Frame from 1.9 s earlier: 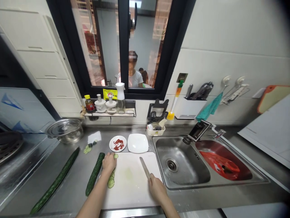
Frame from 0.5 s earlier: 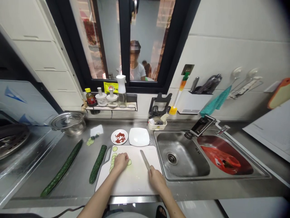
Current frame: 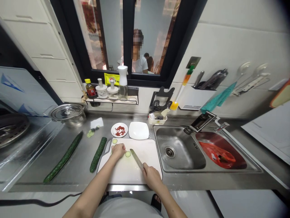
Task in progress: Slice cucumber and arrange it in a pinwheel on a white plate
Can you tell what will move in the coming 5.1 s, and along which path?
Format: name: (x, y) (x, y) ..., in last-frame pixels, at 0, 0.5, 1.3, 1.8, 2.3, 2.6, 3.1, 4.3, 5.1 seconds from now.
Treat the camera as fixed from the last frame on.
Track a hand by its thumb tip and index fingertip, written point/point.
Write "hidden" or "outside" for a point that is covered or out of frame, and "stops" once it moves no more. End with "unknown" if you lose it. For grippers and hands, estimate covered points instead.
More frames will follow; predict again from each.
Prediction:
kitchen knife with black handle: (138, 161) (136, 165) (135, 163) (134, 163) (136, 166) (136, 165) (134, 163) (135, 163) (147, 156)
right hand: (144, 168)/(143, 169) (142, 171)/(141, 172) (143, 174)/(139, 170) (142, 172)/(138, 169) (144, 176)/(140, 173) (144, 175)/(140, 173) (142, 172)/(138, 169) (143, 170)/(141, 169) (151, 165)/(149, 163)

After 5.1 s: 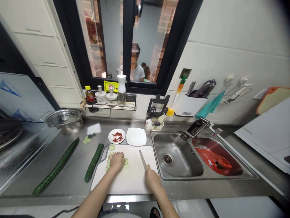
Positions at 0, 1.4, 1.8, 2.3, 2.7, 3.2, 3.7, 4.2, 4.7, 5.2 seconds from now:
kitchen knife with black handle: (144, 162) (143, 162) (143, 162) (143, 162) (143, 162) (143, 161) (143, 162) (137, 168) (134, 172) (133, 172)
round cucumber slice: (126, 161) (108, 176) (108, 177) (108, 177) (108, 177) (108, 177) (108, 177) (108, 177) hidden hidden
round cucumber slice: (111, 148) (111, 148) (111, 148) (111, 147) (112, 146) (122, 152) (126, 160) stops
left hand: (124, 159)/(123, 158) (105, 174)/(104, 175) (104, 175)/(104, 175) (111, 149)/(109, 146) (111, 147)/(110, 146) (120, 150)/(122, 150) (127, 158)/(129, 159) (123, 157)/(123, 156) stops
right hand: (148, 172)/(146, 170) (147, 172)/(146, 170) (147, 172)/(146, 170) (147, 173)/(146, 171) (147, 172)/(146, 171) (148, 172)/(146, 171) (148, 172)/(146, 171) (144, 176)/(143, 176) (142, 181)/(140, 181) (142, 183)/(139, 180)

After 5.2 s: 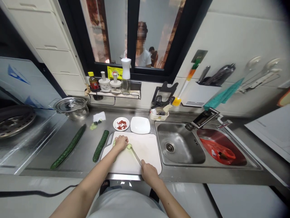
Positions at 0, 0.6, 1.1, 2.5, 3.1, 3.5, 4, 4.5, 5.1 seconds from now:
right hand: (145, 167)/(142, 164) (144, 166)/(141, 162) (144, 164)/(141, 161) (143, 163)/(140, 160) (142, 162)/(140, 158) (145, 159)/(141, 157) (146, 162)/(142, 160) (145, 161)/(142, 159) (149, 167)/(146, 166)

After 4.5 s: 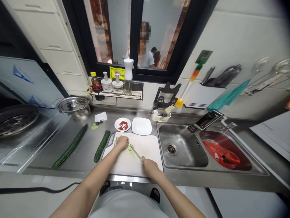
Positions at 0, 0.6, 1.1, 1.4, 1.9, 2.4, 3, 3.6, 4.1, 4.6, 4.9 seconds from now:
kitchen knife with black handle: (137, 154) (142, 161) (145, 152) (144, 152) (142, 152) (151, 159) (155, 154) (157, 151) stops
round cucumber slice: (130, 147) (130, 147) (131, 147) (128, 150) (114, 161) (113, 163) (113, 163) hidden hidden hidden hidden
left hand: (128, 144)/(128, 144) (127, 143)/(128, 144) (129, 146)/(130, 145) (126, 148)/(128, 147) (112, 159)/(113, 158) (111, 160)/(112, 160) (120, 148)/(120, 147) (132, 135)/(131, 133) (134, 133)/(134, 134) (134, 132)/(134, 133) (132, 135)/(133, 136)
right hand: (147, 163)/(143, 161) (150, 170)/(147, 168) (149, 159)/(148, 156) (149, 159)/(148, 158) (148, 159)/(147, 159) (154, 157)/(154, 158) (157, 155)/(160, 156) (156, 139)/(157, 139) (151, 132)/(152, 132) (152, 133)/(152, 135) (153, 136)/(153, 139)

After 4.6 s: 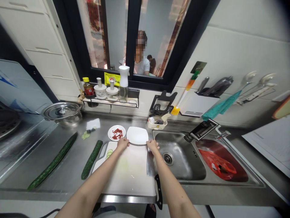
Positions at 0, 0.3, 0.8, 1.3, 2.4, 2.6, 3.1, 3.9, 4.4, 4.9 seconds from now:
white square plate: (137, 136) (137, 139) (130, 159) (128, 163) (127, 165) stops
round cucumber slice: hidden hidden hidden hidden hidden hidden (104, 178) (111, 171) (126, 164) (128, 160)
left hand: (128, 142)/(128, 143) (126, 145)/(127, 147) (116, 169)/(115, 171) (115, 175)/(112, 176) (115, 176)/(113, 178) (110, 178)/(109, 179) (104, 179)/(101, 177) (112, 171)/(109, 171) (128, 162)/(125, 161) (124, 159)/(123, 158)
right hand: (148, 142)/(148, 144) (149, 146)/(148, 149) (142, 166)/(144, 169) (141, 170)/(142, 173) (141, 173)/(141, 176) (141, 173)/(141, 176) (143, 172)/(142, 173) (141, 166)/(140, 166) (128, 162)/(126, 163) (131, 156)/(130, 158)

